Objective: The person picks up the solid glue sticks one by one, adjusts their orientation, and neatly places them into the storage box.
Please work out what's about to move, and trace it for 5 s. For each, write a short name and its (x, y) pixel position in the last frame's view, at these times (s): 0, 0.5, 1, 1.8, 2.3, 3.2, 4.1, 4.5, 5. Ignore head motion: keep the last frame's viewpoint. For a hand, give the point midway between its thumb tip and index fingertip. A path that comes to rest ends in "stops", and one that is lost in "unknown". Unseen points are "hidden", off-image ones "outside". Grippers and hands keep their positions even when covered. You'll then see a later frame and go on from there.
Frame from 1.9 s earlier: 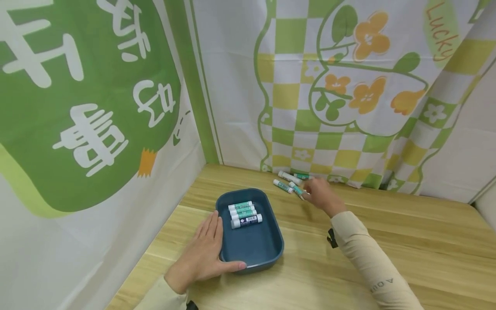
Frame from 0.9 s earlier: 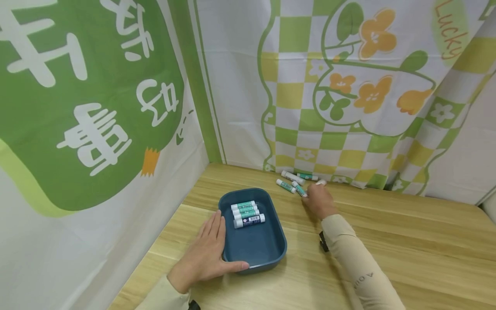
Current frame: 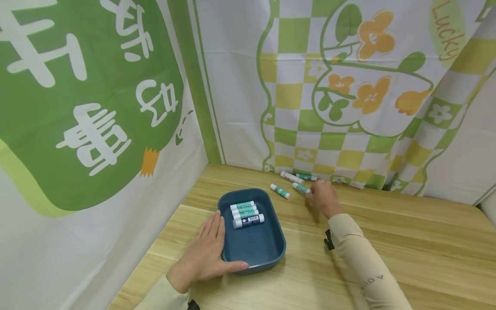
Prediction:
green-and-white glue stick: (301, 189) (298, 182) (280, 185) (257, 202) (248, 221) (249, 226) stops
right hand: (303, 196) (299, 189) (282, 192) (261, 204) (252, 218) (254, 221) (254, 205) (264, 193) (274, 192)

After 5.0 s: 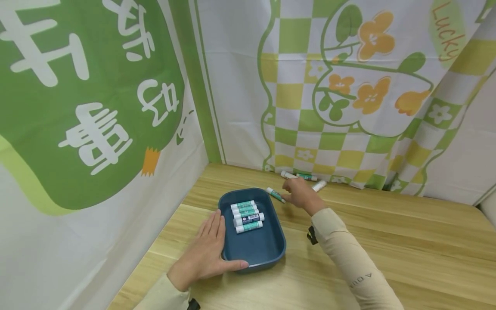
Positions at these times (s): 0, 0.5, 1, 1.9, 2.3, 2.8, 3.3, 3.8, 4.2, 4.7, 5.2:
green-and-white glue stick: (276, 195) (276, 194) (276, 192) (271, 188) (265, 193) (254, 211) (250, 226) (249, 231) stops
right hand: (274, 191) (276, 196) (278, 196) (271, 192) (265, 195) (256, 210) (251, 223) (250, 229) (253, 230) (252, 230) (251, 223)

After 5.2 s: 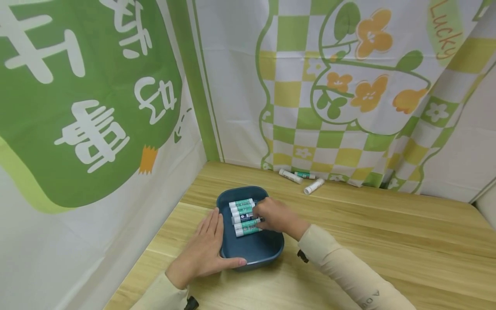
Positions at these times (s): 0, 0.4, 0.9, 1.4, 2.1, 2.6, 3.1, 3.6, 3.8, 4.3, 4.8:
white glue stick: (314, 186) (314, 186) (313, 187) (313, 187) (311, 186) (316, 182) (317, 184) (305, 187) (300, 191) (283, 192) (263, 205)
right hand: (249, 221) (262, 204) (289, 193) (307, 190) (303, 187) (308, 190) (313, 191) (303, 195) (299, 197) (285, 197) (266, 208)

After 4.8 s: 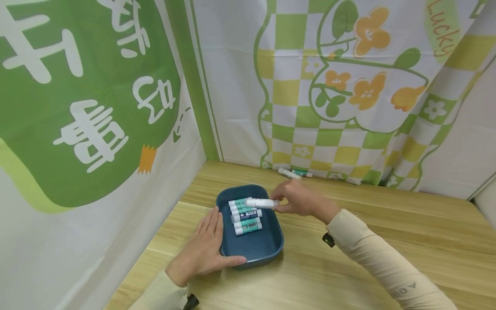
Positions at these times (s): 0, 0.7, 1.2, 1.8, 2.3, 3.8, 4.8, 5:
white glue stick: (262, 203) (248, 227) (250, 234) stops
right hand: (265, 206) (251, 224) (252, 230) (255, 229) (252, 225) (293, 177) (296, 184) (294, 183)

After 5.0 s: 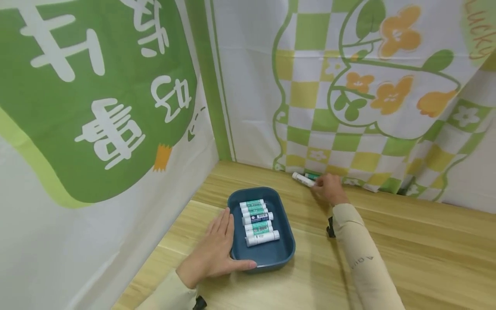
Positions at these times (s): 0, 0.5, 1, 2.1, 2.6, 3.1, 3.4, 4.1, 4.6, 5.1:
white glue stick: (304, 180) (312, 184) (314, 192) (310, 198) (304, 190) (288, 174) (286, 174) (280, 184) (277, 205) (268, 233)
left hand: (237, 235) (238, 235) (246, 229) (293, 196) (294, 190) (279, 167) (272, 167) (264, 181) (241, 217) (233, 233)
right hand: (307, 187) (313, 191) (316, 199) (302, 201) (301, 192) (293, 186) (290, 184) (284, 193) (283, 208) (273, 229)

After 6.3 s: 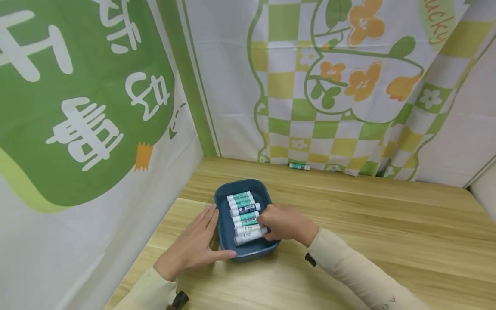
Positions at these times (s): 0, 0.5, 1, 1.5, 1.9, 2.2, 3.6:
right hand: (258, 231) (258, 228) (260, 211) (286, 182) (293, 170) (298, 169) (296, 173)

